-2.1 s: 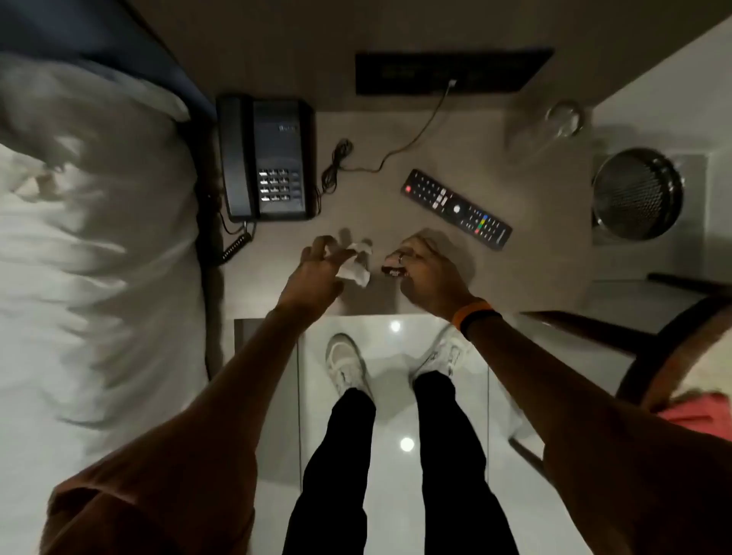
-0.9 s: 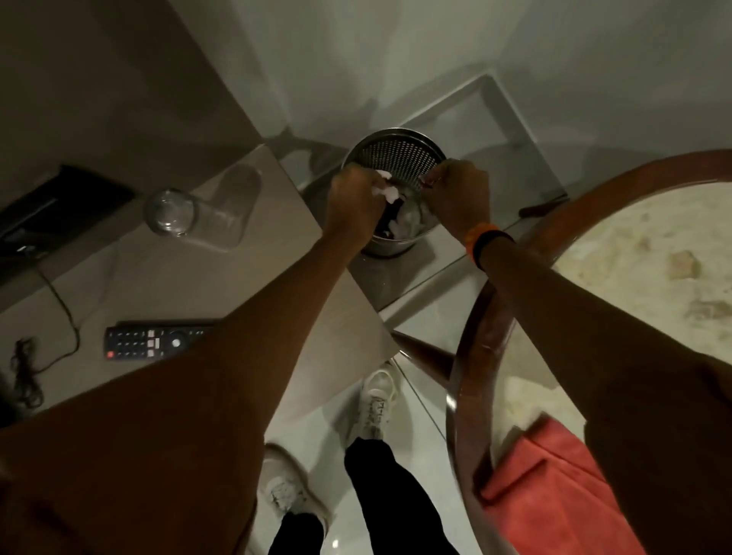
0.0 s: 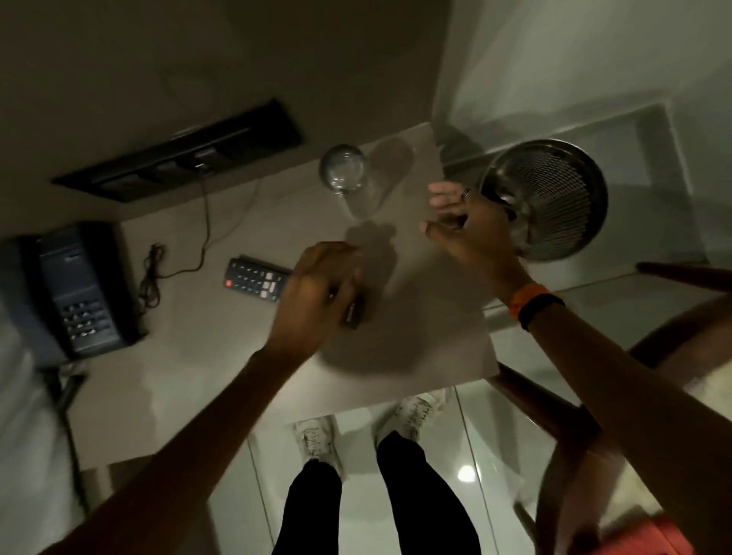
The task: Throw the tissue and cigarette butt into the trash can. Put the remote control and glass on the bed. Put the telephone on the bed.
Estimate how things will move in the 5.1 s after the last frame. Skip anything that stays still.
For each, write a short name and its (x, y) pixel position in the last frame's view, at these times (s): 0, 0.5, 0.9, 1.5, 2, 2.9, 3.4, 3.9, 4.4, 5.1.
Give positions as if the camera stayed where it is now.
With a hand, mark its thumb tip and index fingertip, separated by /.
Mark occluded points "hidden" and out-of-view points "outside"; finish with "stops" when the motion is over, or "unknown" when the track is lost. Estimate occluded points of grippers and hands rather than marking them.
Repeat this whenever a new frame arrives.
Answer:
black remote control: (286, 288) (293, 297) (113, 378) outside outside hidden hidden hidden outside outside
clear drinking glass: (350, 180) (343, 189) (162, 310) outside outside hidden hidden hidden outside outside
black corded telephone: (74, 293) (74, 293) (74, 293) (74, 293) (74, 293) (74, 293) (92, 279) (9, 388) outside outside
left hand: (346, 280)/(346, 253) (288, 320)/(279, 277) (149, 405)/(125, 399) outside outside (5, 454)/outside (49, 317)/(10, 287) outside outside outside
right hand: (418, 223)/(428, 183) (322, 218)/(345, 181) (156, 331)/(177, 282) outside outside (75, 386)/(57, 345) (100, 296)/(117, 264) outside outside outside

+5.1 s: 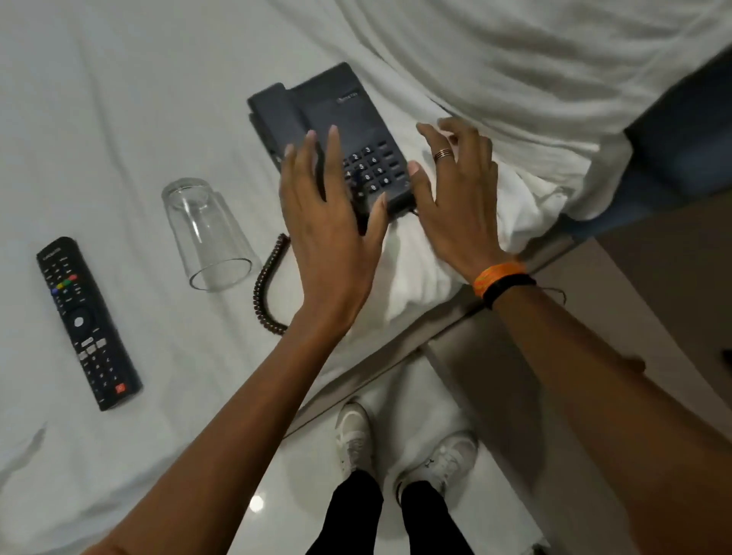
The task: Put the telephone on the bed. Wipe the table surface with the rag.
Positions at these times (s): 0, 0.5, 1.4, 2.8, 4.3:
red rag: hidden hidden outside (523, 408) (609, 295)
left hand: (380, 191)/(326, 133) (580, 409)/(584, 350) outside (480, 394)/(498, 370) (572, 290)/(594, 265)
right hand: (417, 164)/(424, 130) (599, 414)/(639, 395) outside (510, 457)/(525, 457) (592, 303)/(590, 280)

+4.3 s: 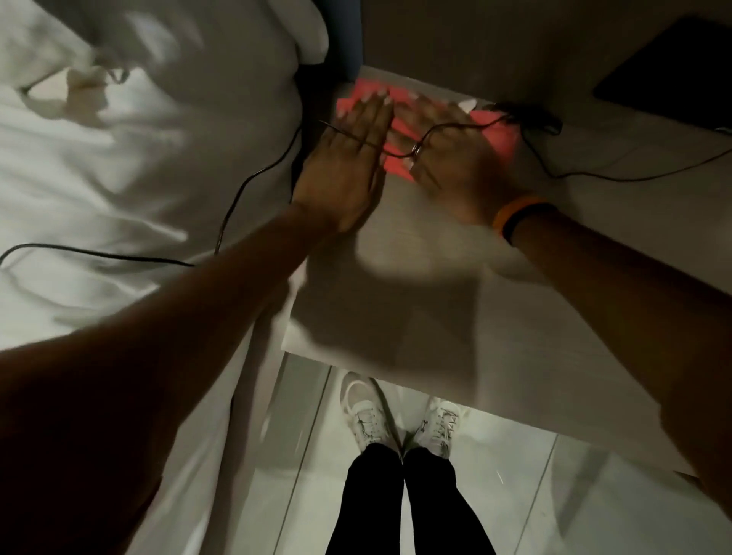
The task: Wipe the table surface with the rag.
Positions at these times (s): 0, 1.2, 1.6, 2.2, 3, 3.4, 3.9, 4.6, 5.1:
red rag: (426, 129) (511, 391) (598, 238) (728, 203) (624, 426) (720, 390) outside outside (545, 407)
left hand: (380, 160)/(382, 105) (434, 418)/(463, 381) (536, 262)/(546, 215) (654, 221)/(673, 173) (540, 451)/(557, 402) (634, 388)/(658, 358) outside (673, 523)/(688, 505) (496, 366)/(475, 341)
right hand: (413, 157)/(397, 127) (531, 421)/(494, 391) (609, 259)/(575, 225) (723, 237)/(694, 195) (609, 456)/(606, 424) outside/(715, 372) outside outside/(703, 487) (583, 382)/(566, 369)

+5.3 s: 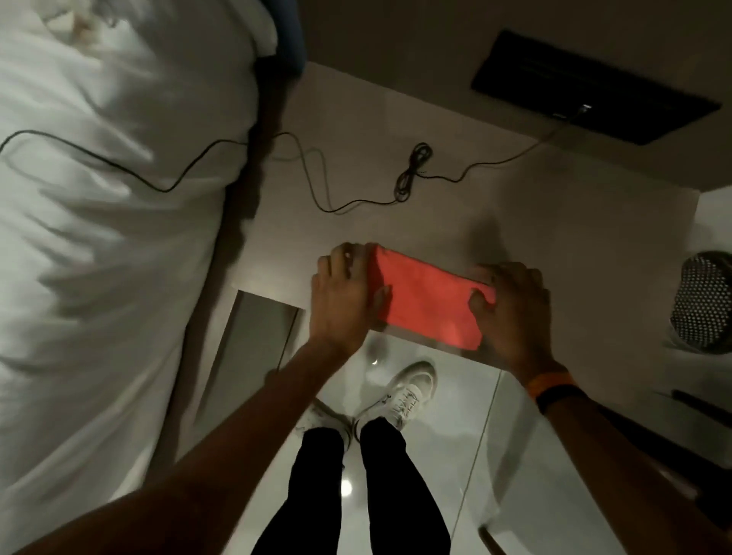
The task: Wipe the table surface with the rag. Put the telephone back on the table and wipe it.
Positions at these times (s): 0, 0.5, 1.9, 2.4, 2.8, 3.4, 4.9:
black corded telephone: hidden outside (332, 168) (361, 154) (359, 129) stops
red rag: (428, 298) (415, 287) (415, 287) (415, 287) (415, 287) (426, 286) (325, 117)
left hand: (388, 289)/(368, 249) (143, 260)/(91, 210) (310, 185)/(288, 124) (343, 160)/(328, 112) (337, 131)/(318, 85) (377, 316)/(394, 282) (304, 176)/(298, 142)
right hand: (480, 300)/(481, 277) (192, 226)/(163, 195) (388, 193)/(397, 161) (401, 182)/(410, 155) (393, 152)/(408, 128) (420, 323)/(409, 296) (319, 178)/(315, 121)

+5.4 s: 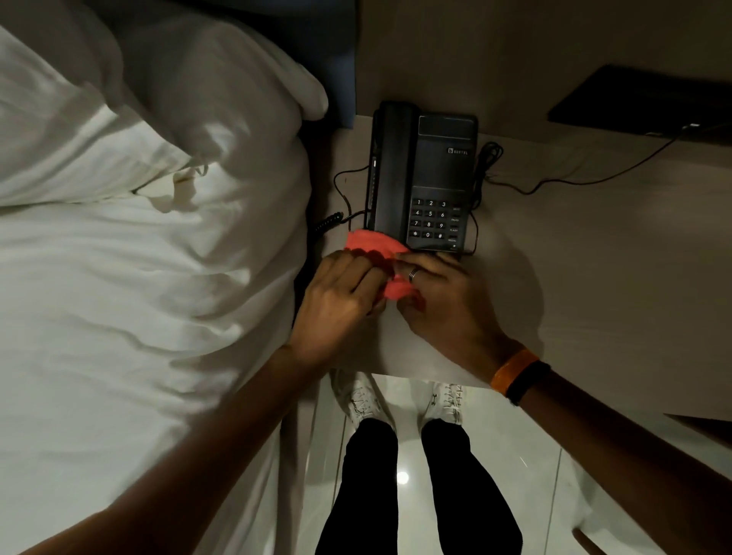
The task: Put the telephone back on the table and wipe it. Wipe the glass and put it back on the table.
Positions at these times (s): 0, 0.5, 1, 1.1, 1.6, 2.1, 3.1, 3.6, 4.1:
red rag: (387, 263) (441, 172) (434, 188) (434, 206) (435, 293) (550, 357) (555, 334) stops
left hand: (381, 287)/(377, 270) (387, 240)/(398, 141) (384, 234)/(388, 136) (383, 231)/(387, 137) (382, 239)/(385, 139) (416, 250)/(428, 183) (418, 356)/(373, 311) outside outside
right hand: (405, 293)/(398, 270) (419, 175)/(428, 125) (425, 223)/(429, 174) (425, 245)/(427, 204) (439, 316)/(424, 305) (553, 326)/(530, 316) (429, 343)/(406, 306) outside outside

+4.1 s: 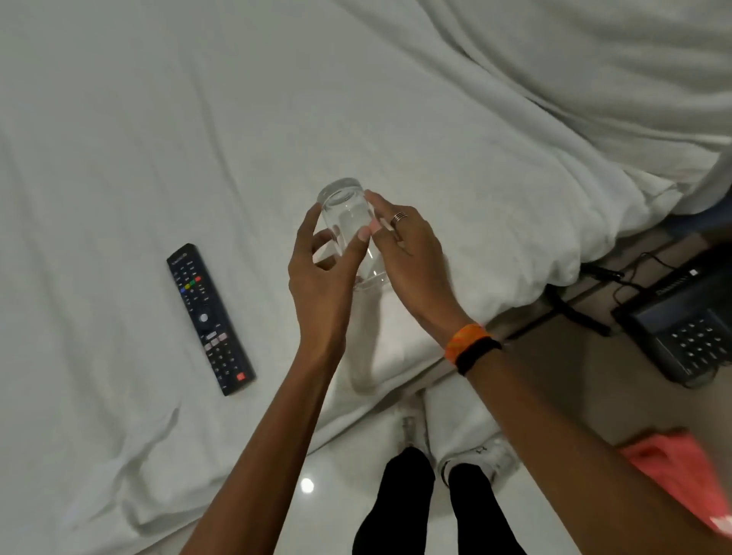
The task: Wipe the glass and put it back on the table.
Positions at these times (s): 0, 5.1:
clear drinking glass: (355, 232) (671, 408)
red rag: (684, 475) (711, 502)
left hand: (380, 226)/(333, 195) outside/(709, 414)
right hand: (389, 224)/(382, 191) outside

